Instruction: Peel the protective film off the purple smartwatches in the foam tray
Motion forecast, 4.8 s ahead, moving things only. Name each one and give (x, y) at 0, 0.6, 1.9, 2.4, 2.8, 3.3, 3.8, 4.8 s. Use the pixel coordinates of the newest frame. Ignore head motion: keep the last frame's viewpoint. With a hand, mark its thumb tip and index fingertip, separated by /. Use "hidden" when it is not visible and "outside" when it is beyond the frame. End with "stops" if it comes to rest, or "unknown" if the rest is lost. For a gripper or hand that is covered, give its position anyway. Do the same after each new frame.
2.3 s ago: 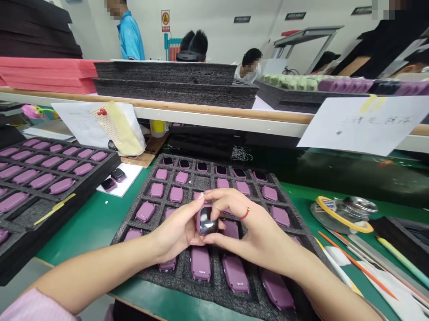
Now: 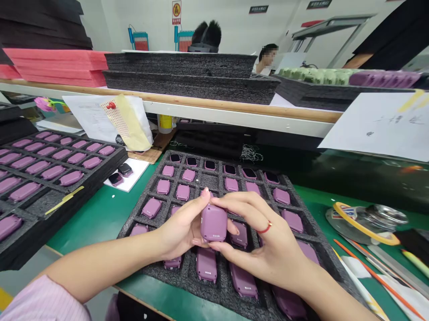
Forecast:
purple smartwatch: (214, 223) (210, 180) stops
bunch of three purple smartwatches: (249, 173) hidden hidden (232, 171) (222, 217) (229, 223) (226, 224) (219, 220)
orange plastic pry stick: (377, 277) (377, 277) (377, 277) (377, 277) (377, 277) (377, 277) (377, 277) (410, 247)
left hand: (214, 188)/(226, 217) (246, 245)/(229, 244) (241, 259)/(231, 257) (228, 205)/(226, 220) (213, 195)/(229, 204) (242, 236)/(235, 218) (250, 258)/(242, 216) (244, 243)/(229, 211)
right hand: (212, 235)/(213, 204) (210, 174)/(211, 168) unknown

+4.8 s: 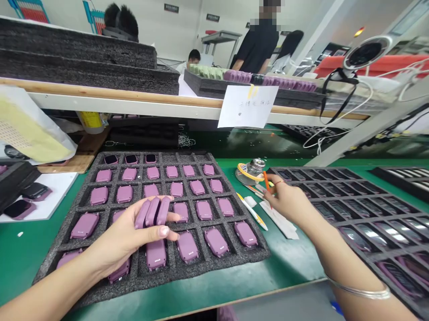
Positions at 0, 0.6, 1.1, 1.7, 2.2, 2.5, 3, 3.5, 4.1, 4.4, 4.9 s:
bunch of three purple smartwatches: (153, 213) (160, 225) (163, 229) stops
orange plastic pry stick: (267, 182) (288, 159) (202, 197) (195, 207) (194, 202) (196, 204) (195, 202) (197, 202) (197, 202) (197, 206) (200, 207)
left hand: (173, 224)/(166, 201) (179, 243)/(172, 217) (181, 253)/(173, 227) (181, 251)/(172, 231) (183, 252)/(171, 231) (183, 250)/(172, 230) (183, 251)/(170, 233) stops
right hand: (266, 191)/(262, 178) (268, 152)/(262, 160) (174, 209)/(178, 219) (168, 222)/(170, 232) (172, 214)/(173, 223) (171, 217)/(173, 225) (170, 216)/(173, 224) (171, 218)/(174, 225) (172, 217)/(174, 225) (171, 217)/(174, 225) (172, 221)/(173, 229)

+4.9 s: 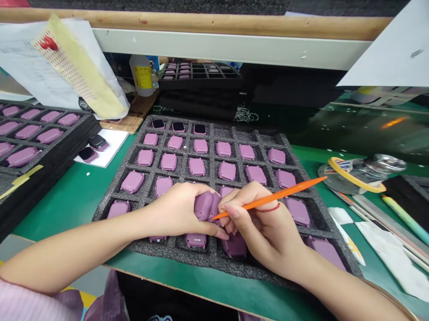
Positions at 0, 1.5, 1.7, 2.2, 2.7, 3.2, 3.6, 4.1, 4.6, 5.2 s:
orange plastic pry stick: (269, 199) (294, 224) (294, 225) (265, 195) (248, 198) (253, 204) (251, 202) (264, 219) hidden outside
left hand: (230, 240)/(214, 216) (228, 241)/(224, 204) (229, 240)/(224, 204) (227, 238)/(220, 211) (224, 231)/(213, 214) (223, 229)/(211, 215) (221, 229)/(213, 214) (221, 232)/(214, 211) (223, 237)/(216, 203) (228, 228)/(219, 192)
right hand: (228, 206)/(228, 216) (231, 223)/(232, 229) (229, 225)/(232, 230) (230, 205)/(229, 220) (217, 208)/(224, 226) (218, 212)/(222, 225) (219, 211)/(223, 224) (220, 218)/(222, 225) (273, 203)/(270, 215) (365, 207)/(372, 221)

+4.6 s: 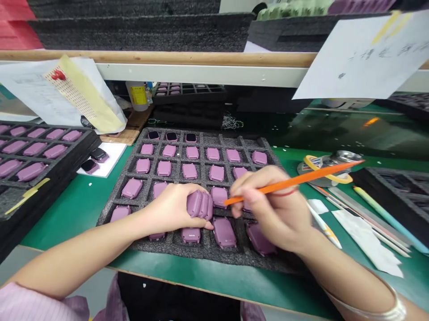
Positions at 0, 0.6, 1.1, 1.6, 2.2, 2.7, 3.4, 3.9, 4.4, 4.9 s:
bunch of three purple smartwatches: (200, 205) (198, 200) (200, 199) (197, 195) (193, 189) (194, 191) (193, 191) (195, 194) (195, 193) (198, 204)
orange plastic pry stick: (294, 182) (371, 206) (333, 201) stops
white and yellow toothbrush: (324, 226) (324, 226) (338, 185) (263, 202) (254, 193) (248, 182) (241, 218) (317, 195) (331, 245) (331, 245)
left hand: (215, 230)/(208, 202) (217, 221)/(210, 191) (219, 221)/(210, 189) (218, 219)/(208, 184) (214, 211)/(205, 177) (216, 212)/(207, 176) (214, 213)/(204, 181) (219, 217)/(205, 183) (219, 215)/(204, 182) (219, 224)/(203, 198)
right hand: (243, 191)/(242, 201) (337, 198)/(345, 210) (351, 203)/(334, 194) (286, 230)/(269, 218) (277, 215)/(269, 220) (273, 209)/(263, 199) (270, 219)/(259, 205) (333, 209)/(335, 215) unknown

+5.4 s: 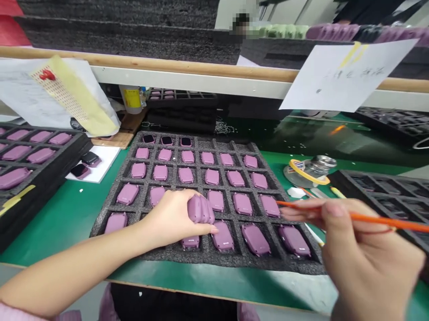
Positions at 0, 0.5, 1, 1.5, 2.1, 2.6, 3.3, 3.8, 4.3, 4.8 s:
bunch of three purple smartwatches: (200, 210) (201, 210) (203, 211) (203, 210) (203, 211) (203, 211) (201, 211) (198, 202) (188, 193) (204, 200)
orange plastic pry stick: (354, 217) (265, 255) (257, 254) (260, 248) (261, 249) (262, 248) (279, 255) (295, 206) (332, 209) (332, 209)
left hand: (220, 232)/(204, 208) (219, 229)/(206, 213) (216, 229)/(208, 212) (211, 228)/(207, 216) (212, 229)/(208, 213) (211, 227)/(206, 215) (218, 231)/(207, 206) (224, 229)/(211, 191) (206, 190)/(201, 175) (220, 219)/(213, 186)
right hand: (321, 200)/(300, 208) (229, 233)/(228, 236) (228, 233)/(226, 237) (227, 228)/(224, 232) (226, 231)/(225, 234) (228, 229)/(226, 235) (244, 227)/(240, 230) (287, 198)/(287, 183) (180, 209)/(172, 158) (186, 216)/(182, 159)

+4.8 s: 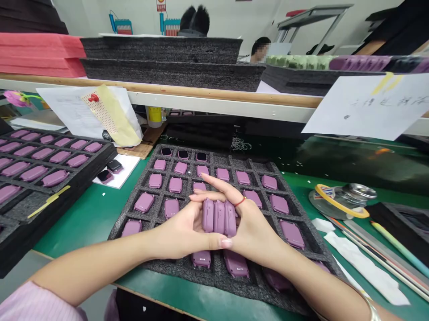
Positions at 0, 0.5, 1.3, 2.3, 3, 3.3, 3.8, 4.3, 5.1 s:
bunch of three purple smartwatches: (219, 218) (223, 220) (221, 220) (216, 224) (220, 219) (221, 219) (219, 221) (214, 224) (216, 231)
left hand: (235, 240)/(228, 204) (240, 263)/(235, 220) (239, 256)/(232, 215) (236, 250)/(234, 214) (233, 264)/(213, 172) (234, 244)/(228, 207) (233, 229)/(226, 212) (237, 250)/(231, 215) (232, 241)/(241, 225)
right hand: (200, 231)/(200, 175) (202, 233)/(209, 168) (202, 235)/(210, 168) (231, 242)/(229, 168) (201, 236)/(224, 165) (203, 233)/(227, 166) (204, 229)/(218, 172) (208, 263)/(223, 177) (204, 240)/(204, 180)

